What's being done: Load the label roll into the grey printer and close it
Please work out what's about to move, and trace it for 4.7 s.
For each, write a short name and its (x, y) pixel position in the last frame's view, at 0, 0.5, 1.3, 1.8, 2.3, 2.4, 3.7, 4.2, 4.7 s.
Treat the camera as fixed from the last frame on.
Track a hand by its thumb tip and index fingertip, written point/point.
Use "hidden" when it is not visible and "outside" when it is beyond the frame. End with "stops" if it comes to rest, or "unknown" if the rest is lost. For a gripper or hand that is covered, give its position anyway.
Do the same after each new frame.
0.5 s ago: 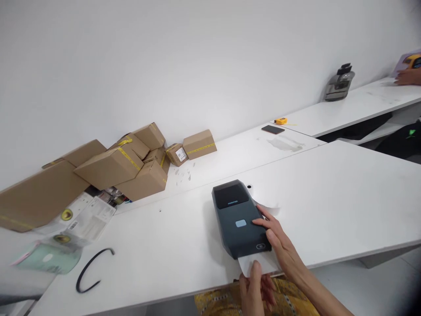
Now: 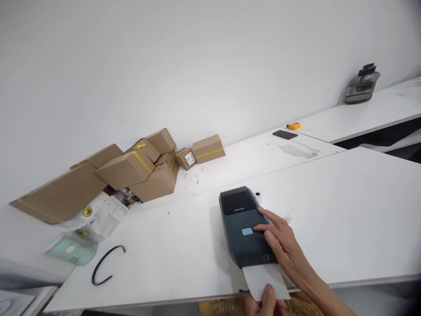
right hand: (267, 233)/(254, 231) (267, 234)/(266, 215) (268, 236)/(265, 214) (263, 240)/(251, 229) (253, 246)/(246, 237) (253, 246)/(245, 237) (258, 247)/(246, 234) (265, 248)/(256, 225) unknown

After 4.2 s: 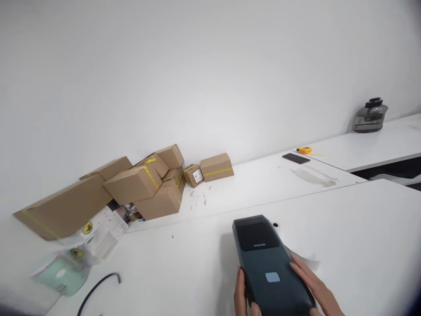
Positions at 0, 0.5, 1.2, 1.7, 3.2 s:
grey label printer: (268, 267) (266, 257) (262, 244) (267, 255) (264, 243)
large white label roll: hidden hidden (258, 246) (255, 246) (308, 214)

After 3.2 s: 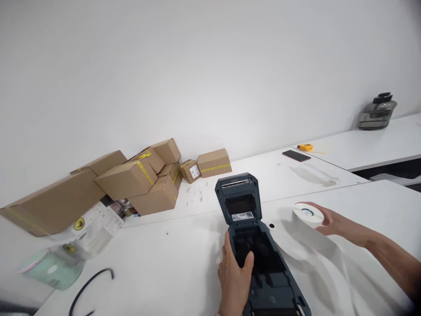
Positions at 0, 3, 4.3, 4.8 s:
grey label printer: (259, 248) (257, 254) (257, 260) (264, 275)
large white label roll: (307, 219) (287, 231) stops
small white paper roll with black core: (272, 228) (260, 260) hidden hidden
left hand: (245, 251)/(226, 233) (258, 283)/(261, 278) unknown
right hand: (307, 226)/(290, 206) (252, 254)/(253, 257) (260, 192)/(250, 195) (294, 303)/(287, 287)

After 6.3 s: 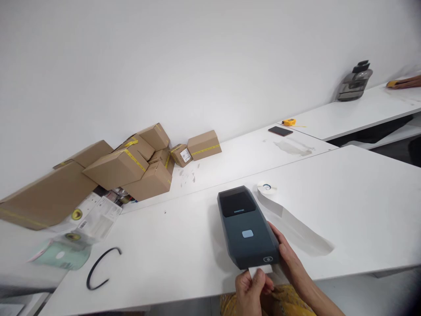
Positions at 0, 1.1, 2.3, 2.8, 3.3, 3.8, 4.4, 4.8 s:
grey label printer: hidden (244, 224) (242, 217) stops
small white paper roll with black core: hidden hidden (239, 220) (242, 222) (256, 218) (273, 213) (264, 212) (264, 212)
left hand: (257, 264)/(270, 283) (225, 251)/(215, 232) (228, 208)/(211, 192) (227, 209)/(211, 193) (228, 208)/(211, 195) (227, 208)/(213, 195) (227, 207)/(213, 197) (221, 208)/(212, 198)

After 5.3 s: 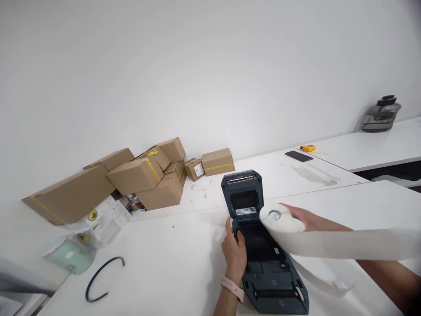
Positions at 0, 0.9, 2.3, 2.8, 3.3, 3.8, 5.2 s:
grey label printer: (261, 243) (260, 243) (267, 252) (266, 258) (266, 258) (266, 261) (265, 255)
large white label roll: (280, 221) (254, 243) (268, 265) hidden hidden hidden hidden
left hand: (237, 232)/(230, 219) (239, 233)/(242, 229) unknown
right hand: (283, 235)/(268, 216) (261, 259)/(245, 234) (280, 234)/(267, 229) (286, 270)/(286, 242) (290, 276)/(298, 255) (289, 277)/(293, 255) (278, 289)/(267, 269)

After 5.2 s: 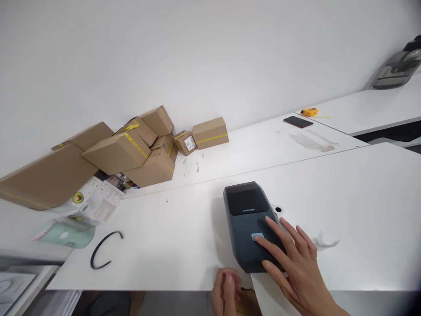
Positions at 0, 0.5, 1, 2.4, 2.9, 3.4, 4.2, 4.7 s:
grey label printer: (255, 226) (255, 230) (257, 228) (250, 214) (251, 216) (251, 214) stops
large white label roll: hidden hidden hidden (244, 213) (293, 201) (284, 183) (271, 185) (271, 185)
small white paper roll with black core: (278, 212) (278, 212) (278, 212) (278, 212) (278, 212) (278, 212) (279, 213) (265, 214)
right hand: (266, 255)/(256, 239) (276, 263)/(270, 236) (290, 259)/(284, 225) (250, 225)/(233, 204) (295, 225)/(258, 190) (283, 186)/(278, 172) (282, 215)/(275, 204) (271, 218)/(262, 205)

